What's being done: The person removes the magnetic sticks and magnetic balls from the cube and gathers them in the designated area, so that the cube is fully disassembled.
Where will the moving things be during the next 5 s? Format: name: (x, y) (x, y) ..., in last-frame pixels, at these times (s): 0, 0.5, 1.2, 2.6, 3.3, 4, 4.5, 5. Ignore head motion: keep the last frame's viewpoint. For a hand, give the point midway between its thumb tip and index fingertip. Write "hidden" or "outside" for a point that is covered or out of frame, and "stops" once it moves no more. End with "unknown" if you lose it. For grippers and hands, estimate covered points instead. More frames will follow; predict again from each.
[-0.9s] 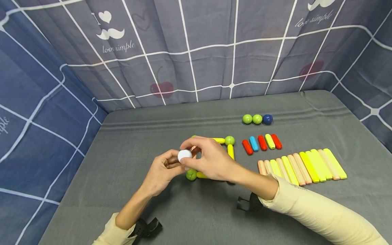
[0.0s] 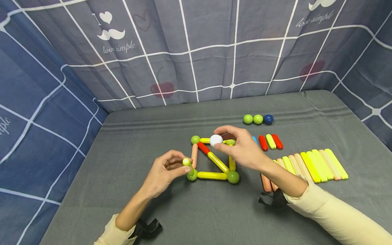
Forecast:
white magnetic ball: (216, 141) (265, 119) (281, 118) stops
left hand: (187, 166) (187, 166) (190, 168) (194, 173) stops
right hand: (212, 141) (263, 118) (280, 116) (280, 115) (202, 159) (187, 165) stops

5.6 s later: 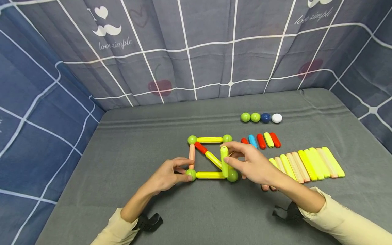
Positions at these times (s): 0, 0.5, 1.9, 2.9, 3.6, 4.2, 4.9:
long pale yellow-green magnetic stick: (225, 162) (274, 156) (340, 160) stops
green magnetic ball: (233, 176) (229, 178) (228, 178) (228, 178) (228, 177) (228, 178) (238, 134)
right hand: (221, 155) (272, 147) (339, 148) (243, 169) (223, 182) (222, 181) (235, 133)

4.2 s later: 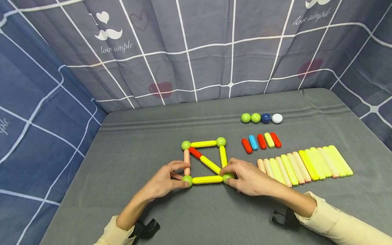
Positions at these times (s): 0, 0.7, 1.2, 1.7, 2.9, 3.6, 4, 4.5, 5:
green magnetic ball: (228, 178) (238, 134) (236, 121) stops
long yellow magnetic stick: (224, 157) (224, 157) (224, 157) (224, 157) (224, 157) (224, 159) (225, 160) (226, 163) (239, 164)
right hand: (222, 181) (235, 133) (234, 119) (235, 119) (225, 145) (218, 155) (221, 156) (222, 158) (235, 158)

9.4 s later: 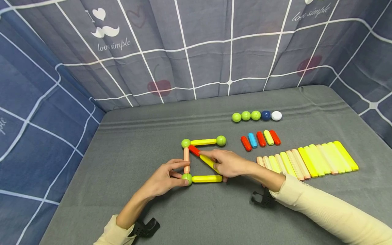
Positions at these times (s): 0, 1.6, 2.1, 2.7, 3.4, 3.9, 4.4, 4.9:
long yellow magnetic stick: (209, 163) hidden hidden hidden (353, 154) stops
long yellow magnetic stick: (207, 179) (207, 179) (207, 179) (207, 179) (210, 181) (207, 183) (208, 183) (248, 165)

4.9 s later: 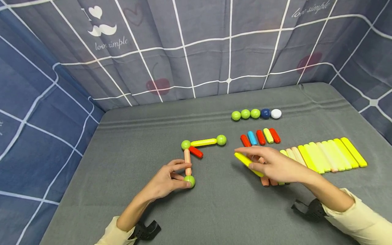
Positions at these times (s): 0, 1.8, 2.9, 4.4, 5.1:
long yellow magnetic stick: (248, 164) (360, 150) stops
green magnetic ball: (190, 182) (190, 181) (213, 185) (228, 174) (227, 142)
magnetic stick-and-ball frame: (196, 152) (196, 152) (202, 156) (197, 166) (197, 167)
left hand: (190, 176) (191, 176) (199, 178) (189, 176) (190, 176)
right hand: (241, 159) (360, 135) (218, 187) (225, 179) (223, 143)

